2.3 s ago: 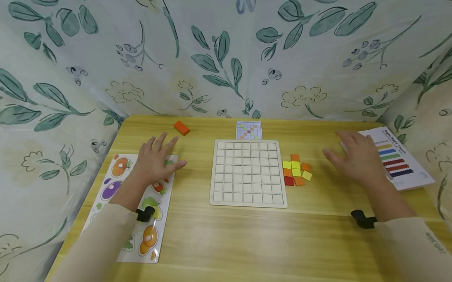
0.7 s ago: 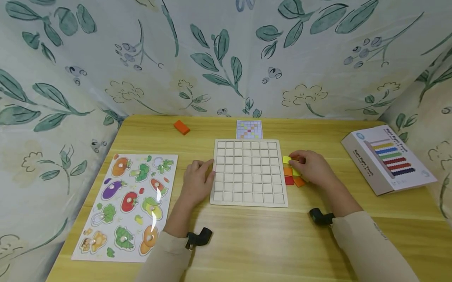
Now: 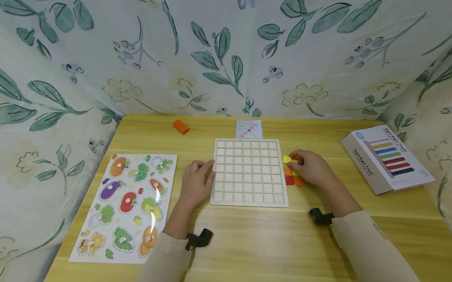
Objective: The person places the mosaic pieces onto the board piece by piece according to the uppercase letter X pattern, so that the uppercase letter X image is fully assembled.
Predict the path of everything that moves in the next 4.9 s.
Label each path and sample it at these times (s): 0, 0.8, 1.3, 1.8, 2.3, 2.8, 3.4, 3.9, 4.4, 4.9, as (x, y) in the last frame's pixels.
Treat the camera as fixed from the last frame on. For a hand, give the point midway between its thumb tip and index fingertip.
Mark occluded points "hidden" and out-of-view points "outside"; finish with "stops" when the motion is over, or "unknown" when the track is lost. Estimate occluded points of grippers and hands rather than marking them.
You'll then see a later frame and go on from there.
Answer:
yellow square tile: (287, 159) (276, 154) (251, 153) (233, 152) stops
right hand: (293, 162) (283, 155) (257, 155) (238, 154) (234, 152) (235, 152) (248, 149) (289, 150) (301, 155) (306, 155)

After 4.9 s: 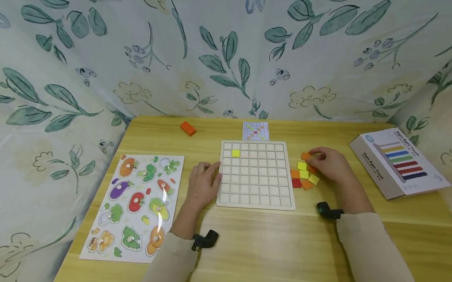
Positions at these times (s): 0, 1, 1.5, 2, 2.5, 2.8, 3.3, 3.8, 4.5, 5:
orange square tile: (306, 157) (287, 153) (273, 154) stops
right hand: (313, 157) (293, 154) (280, 155) (278, 155) (278, 155) (282, 154) (296, 156) (309, 161) stops

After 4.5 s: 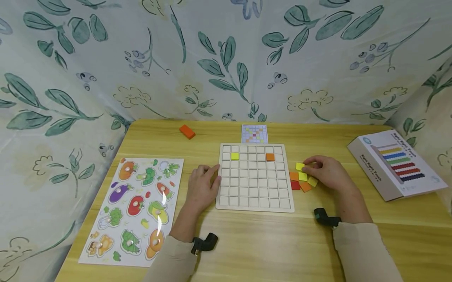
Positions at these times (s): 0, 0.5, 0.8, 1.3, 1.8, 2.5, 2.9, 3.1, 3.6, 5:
yellow square tile: (300, 166) (300, 166) (300, 165) (298, 162) (283, 163) (260, 166) (248, 166) (244, 165) stops
right hand: (308, 166) (307, 166) (308, 166) (306, 164) (290, 165) (266, 168) (255, 168) (251, 167) (249, 165) (281, 159)

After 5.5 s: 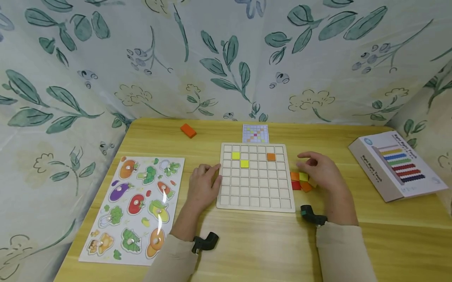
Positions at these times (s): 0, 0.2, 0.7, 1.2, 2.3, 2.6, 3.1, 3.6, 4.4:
orange square tile: hidden hidden (314, 170) (312, 168) (300, 163) (289, 164) (273, 164) (264, 165) (262, 165)
right hand: (302, 160) (307, 161) (318, 169) (320, 169) (306, 164) (295, 165) (279, 165) (270, 165) (270, 164)

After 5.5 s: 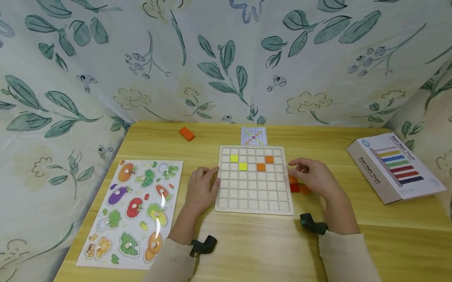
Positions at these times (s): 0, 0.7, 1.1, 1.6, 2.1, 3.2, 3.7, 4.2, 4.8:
red square tile: (295, 188) (294, 187) (294, 187) (294, 186) (295, 185) (263, 178) (253, 177) stops
right hand: (293, 169) (299, 188) (300, 189) (301, 189) (302, 187) (270, 181) (259, 179) (258, 178) (266, 174)

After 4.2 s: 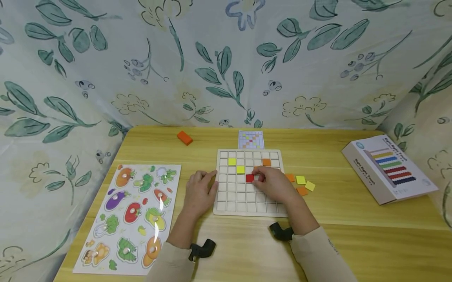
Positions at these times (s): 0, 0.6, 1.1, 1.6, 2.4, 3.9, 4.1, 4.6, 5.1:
orange square tile: (290, 178) hidden hidden (290, 178) (290, 177) (259, 180) (254, 183) (245, 187) (241, 187)
right hand: (256, 180) (264, 177) (287, 174) (297, 177) (296, 178) (267, 182) (260, 186) (251, 189) (246, 190)

